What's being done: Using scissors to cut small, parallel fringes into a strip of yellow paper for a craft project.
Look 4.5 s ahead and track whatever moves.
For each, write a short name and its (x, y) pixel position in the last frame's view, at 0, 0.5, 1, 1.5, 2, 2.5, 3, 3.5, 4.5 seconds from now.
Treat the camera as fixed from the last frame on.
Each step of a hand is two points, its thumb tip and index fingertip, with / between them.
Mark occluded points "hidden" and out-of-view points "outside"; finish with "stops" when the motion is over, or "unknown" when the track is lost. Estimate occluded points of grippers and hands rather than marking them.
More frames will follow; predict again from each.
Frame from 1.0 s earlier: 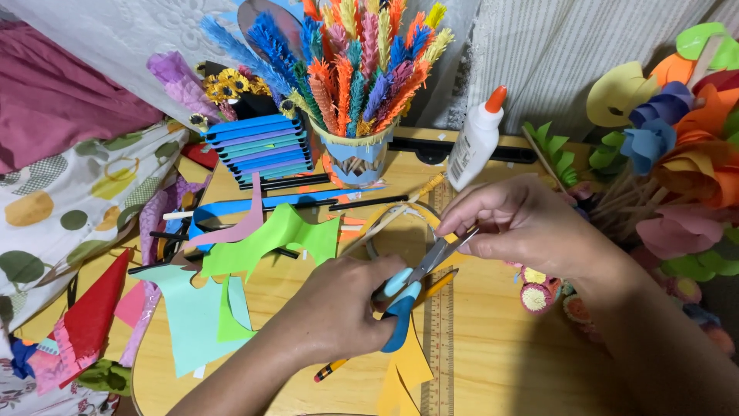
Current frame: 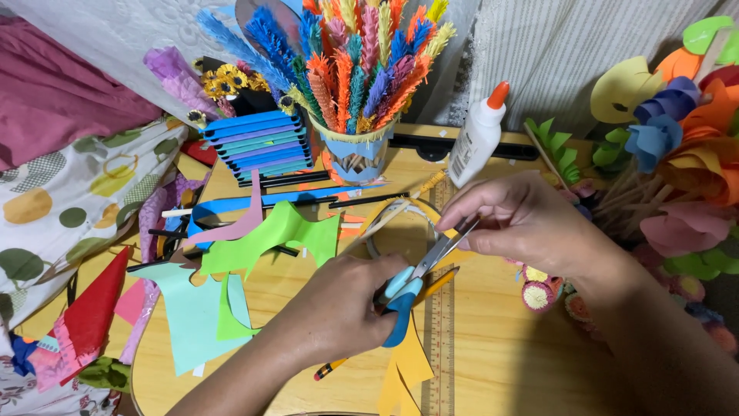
blue-handled scissors: (415, 281) (396, 271) (395, 279) (400, 269) (402, 271) (401, 270) (402, 268) (398, 270) (396, 272)
narrow yellow paper strip: (430, 213) (430, 191) (440, 177) (425, 204) (421, 213) (418, 212) (419, 211) (418, 208) (420, 197)
left hand: (389, 311)/(394, 305) (379, 312)/(386, 289) (364, 312)/(398, 245) (370, 307)/(398, 256) (373, 307)/(401, 260) (372, 305)/(400, 260) (371, 299)/(401, 259) (366, 299)/(401, 269) (362, 309)/(397, 255)
right hand: (462, 242)/(442, 227) (460, 231)/(448, 210) (471, 217)/(456, 199) (464, 248)/(441, 221) (450, 250)/(432, 229) (454, 246)/(432, 229) (455, 242)/(432, 226) (453, 240)/(430, 225) (438, 233)/(431, 222)

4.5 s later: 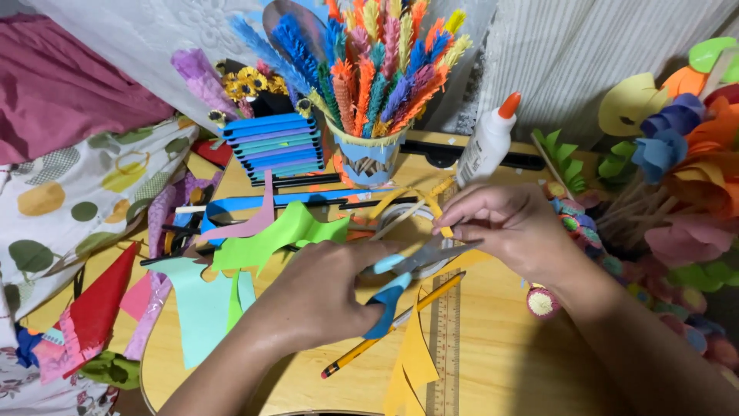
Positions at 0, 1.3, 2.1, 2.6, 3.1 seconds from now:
blue-handled scissors: (405, 272) (462, 346) stops
narrow yellow paper strip: (430, 200) (447, 170) (370, 259) (408, 238) (382, 226)
left hand: (372, 307)/(406, 256) (432, 369)/(454, 355) (380, 195)/(407, 216) (417, 246)/(429, 279) (369, 260)/(357, 248)
right hand: (446, 235)/(440, 224) (472, 196)/(465, 181) (393, 354)/(375, 332) (434, 222)/(422, 210) (498, 176)/(500, 159)

